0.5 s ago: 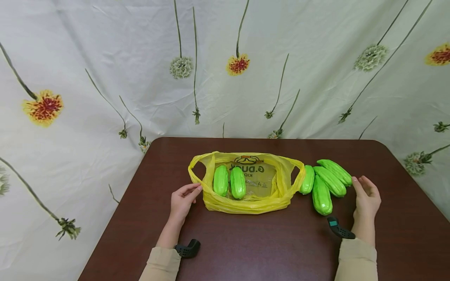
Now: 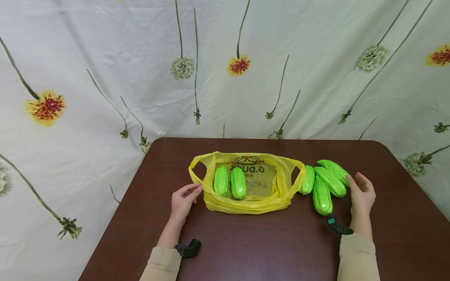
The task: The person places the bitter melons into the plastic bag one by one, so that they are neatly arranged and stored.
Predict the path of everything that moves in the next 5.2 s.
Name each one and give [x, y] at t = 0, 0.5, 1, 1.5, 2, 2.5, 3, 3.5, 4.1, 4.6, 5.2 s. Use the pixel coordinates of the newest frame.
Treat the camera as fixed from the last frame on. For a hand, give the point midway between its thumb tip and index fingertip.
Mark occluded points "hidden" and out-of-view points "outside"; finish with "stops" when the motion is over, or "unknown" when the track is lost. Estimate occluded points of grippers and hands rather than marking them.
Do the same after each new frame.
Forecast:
green bitter melon: [335, 172] [335, 172] [336, 171] [337, 171] [341, 169] [344, 164] [344, 159] [340, 153] [329, 149] [316, 147] [295, 149]
right hand: [343, 172] [340, 171] [336, 172] [336, 172] [341, 171] [343, 167] [344, 163] [339, 158] [330, 155] [315, 153] [297, 154]

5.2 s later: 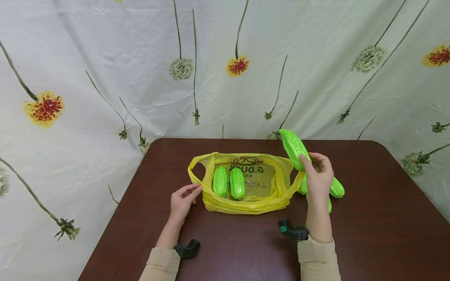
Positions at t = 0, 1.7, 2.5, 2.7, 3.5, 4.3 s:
green bitter melon: [294, 149] [259, 164] [256, 171] [255, 173] [253, 179] [251, 179]
right hand: [295, 154] [258, 167] [253, 173] [252, 175] [249, 179] [247, 180]

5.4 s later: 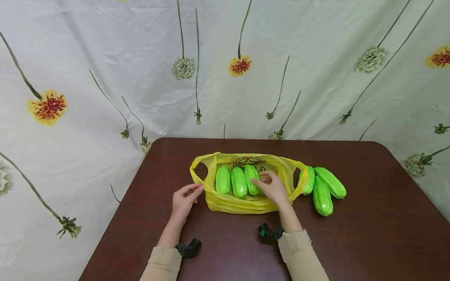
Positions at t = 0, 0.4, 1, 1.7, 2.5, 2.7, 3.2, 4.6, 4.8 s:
right hand: [247, 176] [248, 173] [258, 165] [279, 159] [308, 159] [314, 160] [328, 166] [330, 175] [328, 176]

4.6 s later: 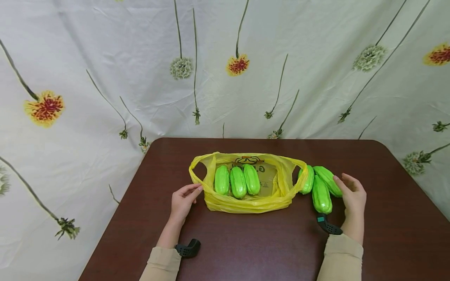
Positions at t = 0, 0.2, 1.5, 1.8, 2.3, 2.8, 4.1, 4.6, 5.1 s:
green bitter melon: [328, 180] [328, 180] [330, 175] [331, 171] [331, 164] [325, 159] [303, 154] [290, 155] [272, 160]
right hand: [329, 174] [327, 175] [326, 173] [327, 169] [328, 163] [323, 158] [301, 155] [288, 156] [270, 161]

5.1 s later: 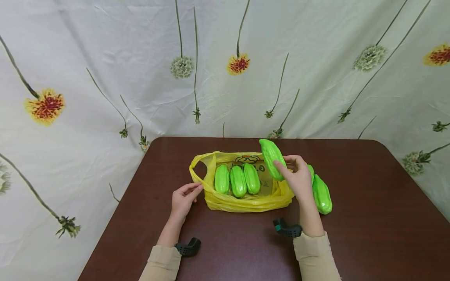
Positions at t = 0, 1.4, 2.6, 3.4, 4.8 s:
green bitter melon: [273, 159] [264, 171] [264, 175] [264, 176] [267, 179]
right hand: [270, 160] [261, 169] stops

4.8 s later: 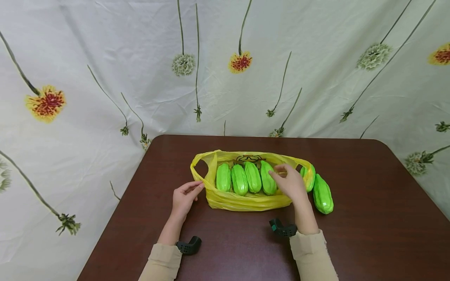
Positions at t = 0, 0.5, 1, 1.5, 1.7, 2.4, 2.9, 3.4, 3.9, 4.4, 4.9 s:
green bitter melon: [323, 194] [323, 194] [323, 194] [323, 194] [323, 194] [323, 194] [323, 194] [323, 194] [322, 194] [322, 193] [327, 186]
right hand: [263, 169] [276, 163] [296, 159] [313, 161] [318, 163] [329, 174] [321, 177] [317, 181] [315, 182] [316, 180] [323, 174]

